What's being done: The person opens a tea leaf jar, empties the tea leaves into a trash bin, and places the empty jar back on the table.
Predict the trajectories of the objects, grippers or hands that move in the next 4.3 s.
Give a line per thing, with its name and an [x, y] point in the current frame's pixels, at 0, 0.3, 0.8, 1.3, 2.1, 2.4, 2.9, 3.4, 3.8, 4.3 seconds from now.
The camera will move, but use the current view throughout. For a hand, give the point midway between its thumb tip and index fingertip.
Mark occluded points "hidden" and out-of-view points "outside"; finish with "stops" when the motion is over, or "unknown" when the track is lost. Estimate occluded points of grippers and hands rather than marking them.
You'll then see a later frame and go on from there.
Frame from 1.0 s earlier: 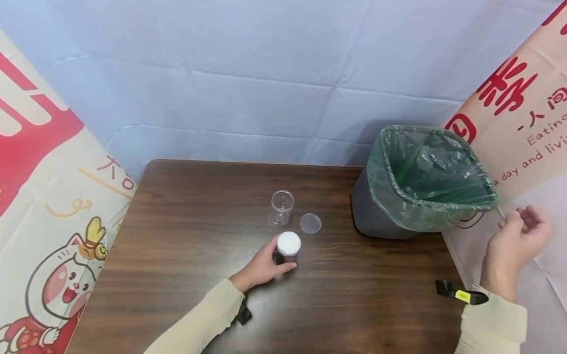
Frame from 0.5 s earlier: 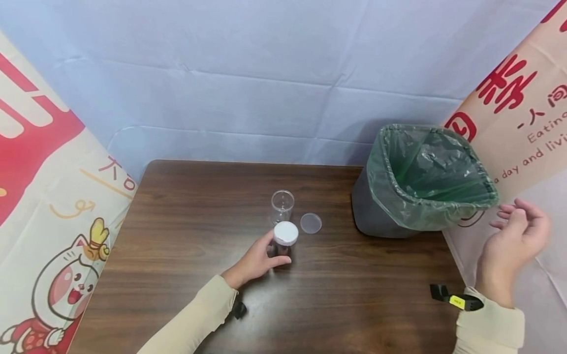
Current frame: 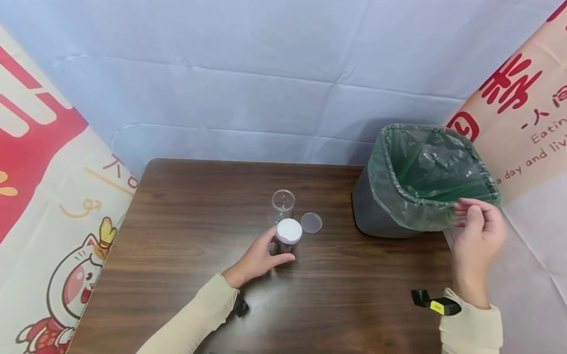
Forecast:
clear plastic jar with tea leaves: [286, 243] [287, 243] [292, 242] [296, 238] [300, 237] [302, 237] [303, 238] [307, 241] stops
white screw lid: [289, 230] [291, 231] [300, 232] [306, 231] [317, 234] [320, 235] [321, 235] [325, 236] stops
left hand: [300, 242] [301, 242] [303, 242] [305, 240] [308, 240] [309, 240] [310, 241] [314, 244] stops
right hand: [474, 202] [450, 203] [422, 210] [380, 220] [344, 225] [334, 225] [324, 231] stops

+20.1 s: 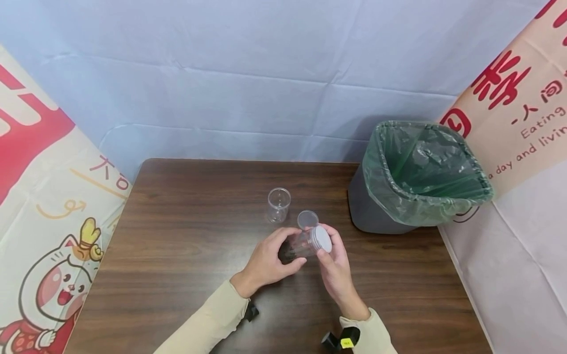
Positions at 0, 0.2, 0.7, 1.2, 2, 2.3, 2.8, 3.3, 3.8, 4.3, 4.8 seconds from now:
white screw lid: [322, 239] [322, 241] [322, 241] [324, 240] [329, 237] [335, 235] [335, 238] [334, 237] [330, 237] [319, 237] [314, 247]
left hand: [309, 246] [309, 246] [309, 246] [310, 246] [308, 248] [306, 247] [306, 248] [302, 246] [296, 246] stops
right hand: [322, 236] [322, 234] [323, 238] [324, 236] [333, 232] [338, 231] [338, 234] [338, 234] [334, 235] [323, 236] [315, 246]

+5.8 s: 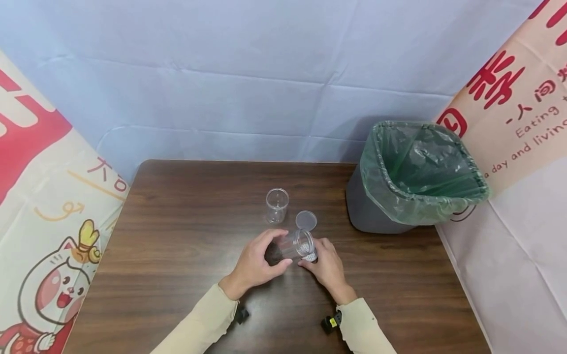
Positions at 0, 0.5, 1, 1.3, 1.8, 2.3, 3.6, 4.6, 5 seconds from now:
clear plastic jar with tea leaves: [293, 245] [292, 245] [292, 245] [292, 245] [291, 244] [291, 244] [288, 243] [283, 241] [281, 241]
right hand: [310, 251] [309, 251] [311, 247] [318, 245] [324, 240] [331, 238] [352, 226] [432, 199] [490, 184]

